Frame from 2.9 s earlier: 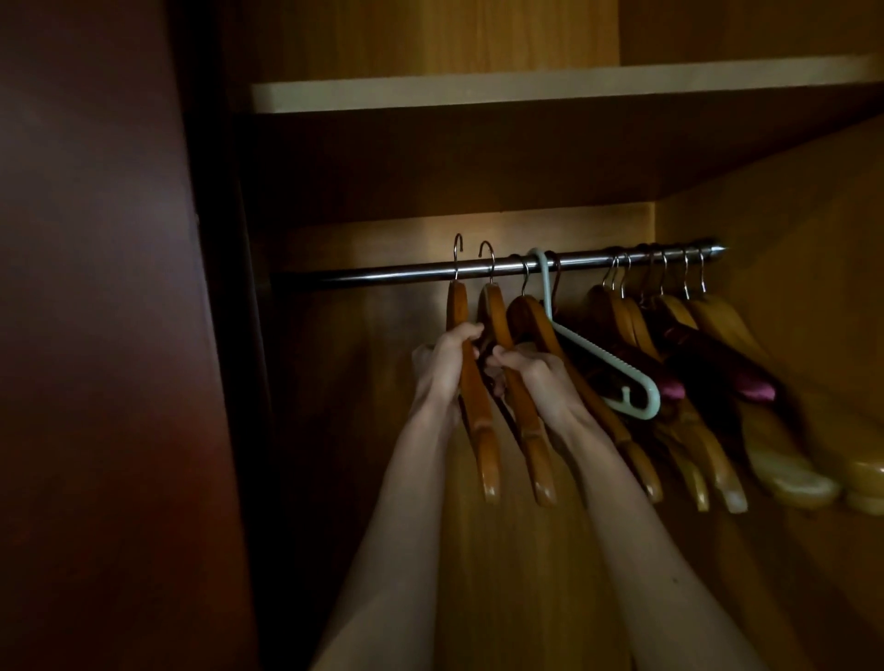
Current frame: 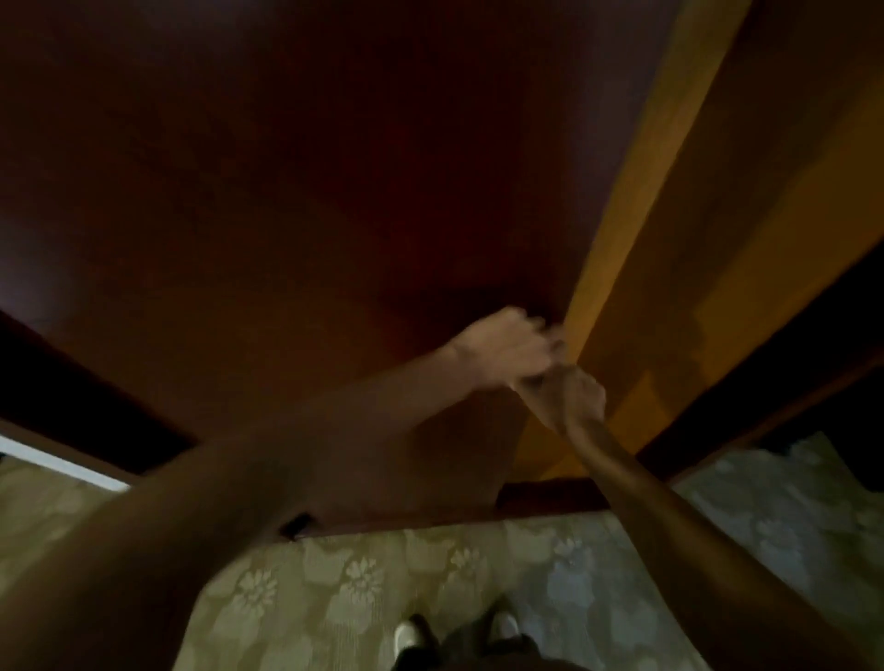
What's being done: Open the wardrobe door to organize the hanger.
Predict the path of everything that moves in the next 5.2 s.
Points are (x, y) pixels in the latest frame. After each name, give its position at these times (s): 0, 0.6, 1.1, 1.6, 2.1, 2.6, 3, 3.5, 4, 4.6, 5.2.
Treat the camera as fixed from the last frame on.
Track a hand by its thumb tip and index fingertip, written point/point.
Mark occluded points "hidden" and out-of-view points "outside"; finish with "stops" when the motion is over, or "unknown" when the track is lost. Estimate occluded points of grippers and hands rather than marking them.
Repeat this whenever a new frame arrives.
dark sliding wardrobe door with left-edge handle: hidden outside (1, 308) (19, 302) (104, 300) (221, 285) (292, 269) (374, 253) (400, 256) (397, 244) outside
dark sliding wardrobe door with right-edge handle: (359, 235) (359, 235) (342, 276) (327, 290) (363, 299) (453, 293) (527, 291) (583, 293) (590, 296) (562, 298) (8, 303)
left hand: (535, 350)/(544, 339) (123, 372)/(124, 386) (77, 362)/(67, 376) (96, 360)/(85, 370) (170, 359)/(162, 361) (269, 350)/(255, 349) (326, 344)/(309, 350) (391, 345)/(374, 345) (418, 348)/(402, 344) (406, 342)/(390, 351) outside
right hand: (518, 370)/(541, 390) (175, 407)/(213, 413) (115, 364)/(148, 391) (132, 364)/(149, 400) (186, 358)/(210, 394) (284, 352)/(313, 388) (357, 346)/(382, 383) (414, 342)/(438, 382) (427, 341)/(454, 381) (411, 339)/(423, 371) outside

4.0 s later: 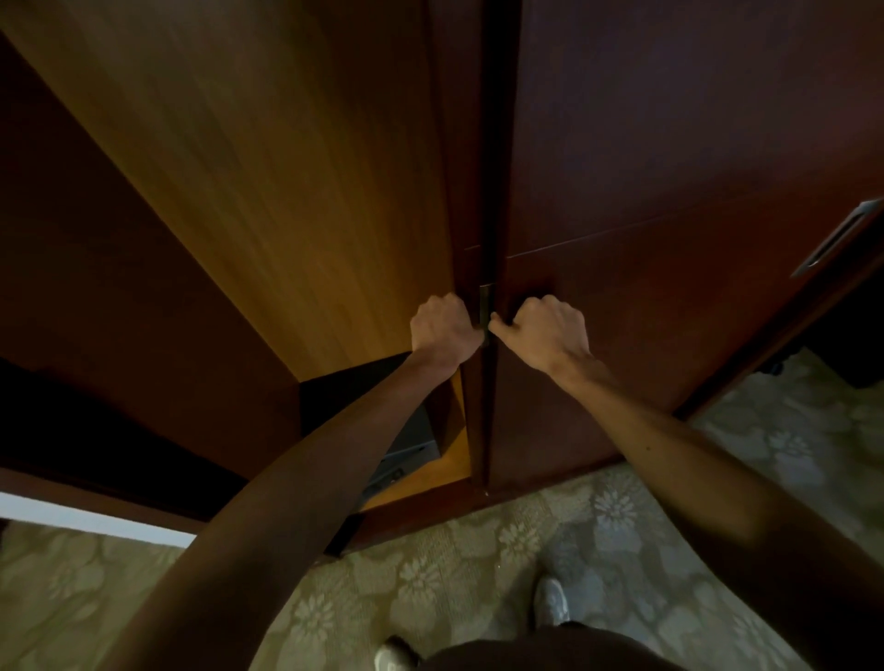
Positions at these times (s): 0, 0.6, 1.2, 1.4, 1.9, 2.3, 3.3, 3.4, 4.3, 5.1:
dark sliding wardrobe door with left-edge handle: (466, 228) (466, 214) (198, 92) stops
dark sliding wardrobe door with right-edge handle: (670, 228) (660, 230) (277, 276) stops
red padded satin hanger: hidden hidden outside outside outside outside (229, 258) (214, 275) (296, 279) (336, 283)
red padded satin hanger: hidden hidden outside outside outside outside (257, 252) (241, 274) (257, 289) (307, 308)
left hand: (477, 324)/(460, 323) (467, 319)/(455, 330) outside outside outside outside (254, 230)/(267, 243) (234, 262)/(255, 270) (195, 267)/(185, 275) (283, 251)/(282, 274)
right hand: (490, 313)/(525, 346) (477, 313)/(495, 343) outside outside outside outside (283, 224)/(282, 209) (295, 237)/(293, 193) (309, 328)/(327, 304) (276, 260)/(274, 239)

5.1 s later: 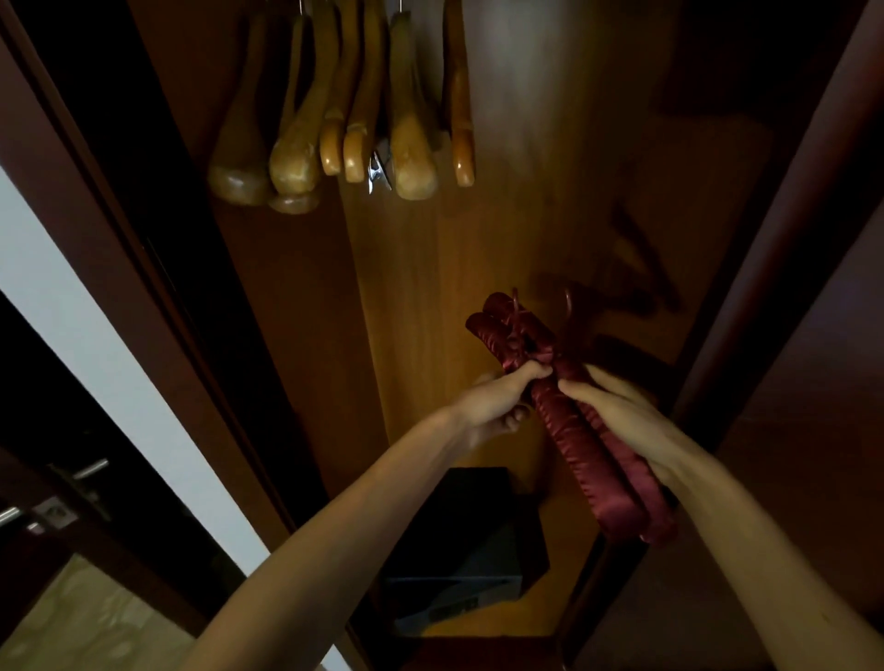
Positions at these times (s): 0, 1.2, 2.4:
red padded satin hanger: (594, 408) (611, 36) outside
red padded satin hanger: (559, 422) (553, 38) (560, 36)
left hand: (548, 371)/(535, 387) outside/(546, 21) outside/(498, 21)
right hand: (556, 380)/(548, 361) (583, 9)/(583, 12) outside

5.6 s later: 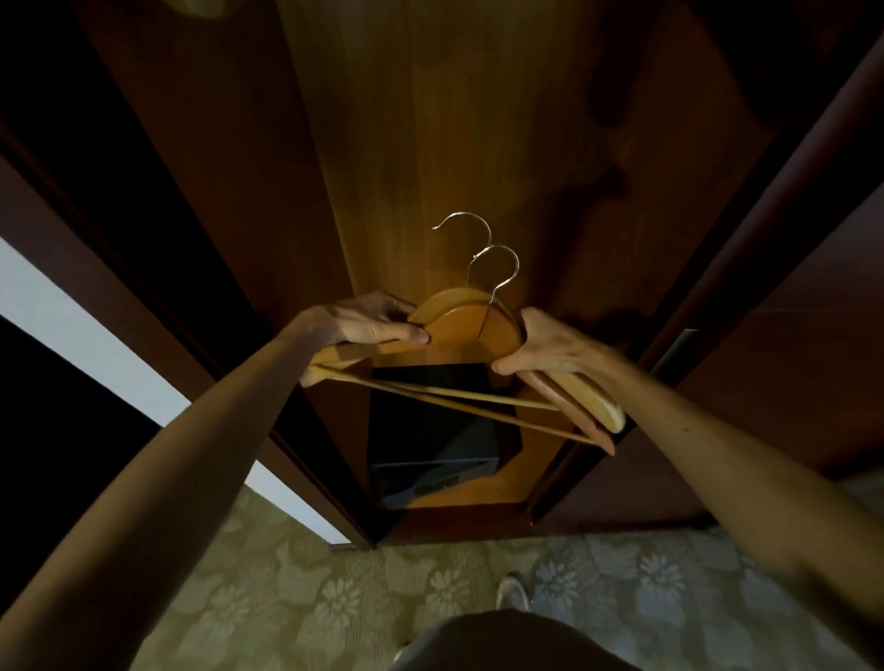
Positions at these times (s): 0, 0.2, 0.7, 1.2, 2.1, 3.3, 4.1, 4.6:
slim orange-brown wooden hanger: (477, 339) (494, 335) (505, 351) (474, 364) outside outside hidden hidden
wide pale wooden hanger: (483, 304) (529, 335) (537, 372) (569, 365) (635, 7) outside outside outside
left hand: (440, 337)/(433, 335) (442, 314)/(423, 297) (518, 326)/(509, 345) (502, 318)/(488, 318) outside outside outside outside
right hand: (496, 358)/(505, 343) (490, 359)/(502, 350) (479, 356)/(497, 338) (528, 343)/(531, 340) outside outside outside outside

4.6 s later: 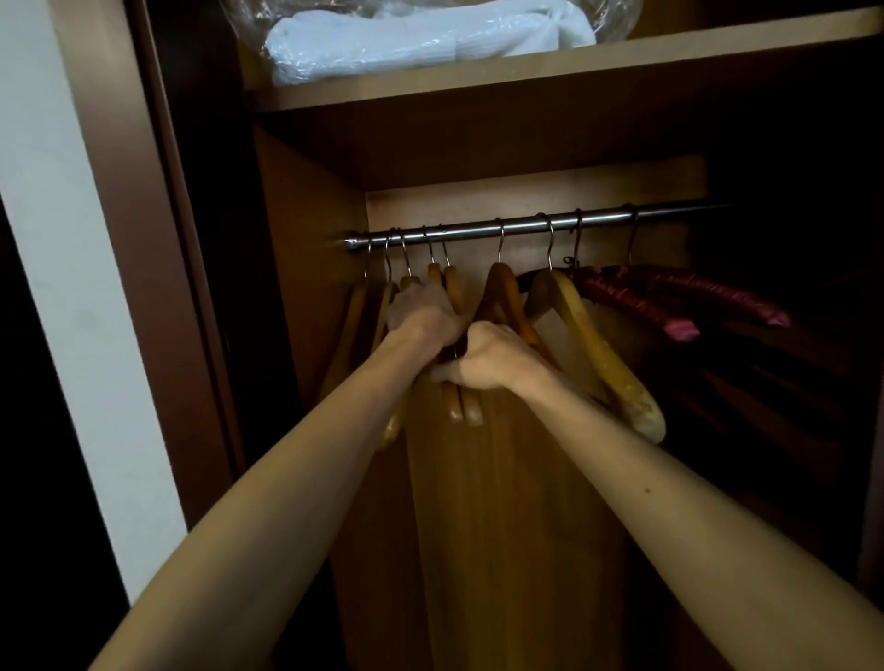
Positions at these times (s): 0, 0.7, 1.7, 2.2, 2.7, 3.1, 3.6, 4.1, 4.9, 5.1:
wooden hanger with metal clips: (460, 339) (468, 305) outside outside outside outside (584, 656) (521, 413) (457, 328) (466, 329)
honey wooden hanger with crossbar: (441, 332) (453, 289) outside outside outside outside (665, 650) (587, 429) (501, 326) (505, 326)
left hand: (470, 314)/(430, 288) (461, 295)/(449, 293) (577, 665)/(556, 663) outside outside outside (569, 549)/(556, 560) (516, 341)/(508, 353) (464, 268)/(472, 279) (469, 276)/(480, 287)
right hand: (426, 374)/(456, 362) (456, 339)/(466, 338) outside/(603, 619) outside outside outside (584, 565)/(583, 540) (530, 387)/(526, 391) (473, 295)/(471, 301) (478, 298)/(475, 306)

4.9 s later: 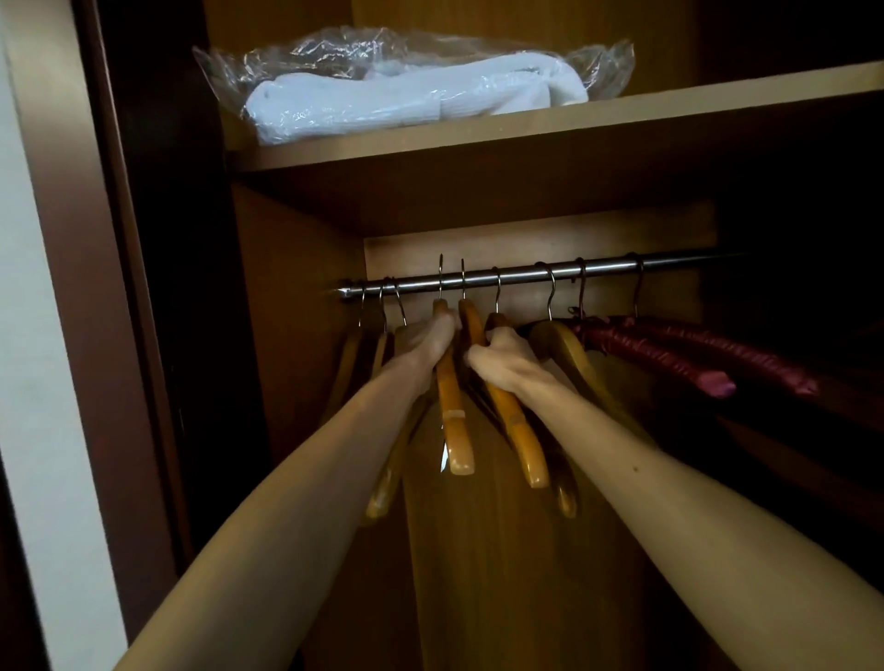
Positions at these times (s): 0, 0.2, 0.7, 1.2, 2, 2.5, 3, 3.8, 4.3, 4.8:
wooden hanger with metal clips: (447, 387) (459, 387) (463, 403) (459, 391) hidden hidden hidden hidden hidden hidden
honey wooden hanger with crossbar: (495, 387) (499, 386) (506, 403) (498, 392) hidden hidden hidden hidden hidden hidden
left hand: (457, 321)/(465, 333) (462, 329)/(474, 340) (462, 346)/(465, 364) (483, 415)/(455, 400) outside outside outside outside outside outside
right hand: (466, 350)/(465, 355) (472, 352)/(470, 360) (478, 378)/(479, 377) (519, 478)/(531, 467) outside outside outside outside outside outside

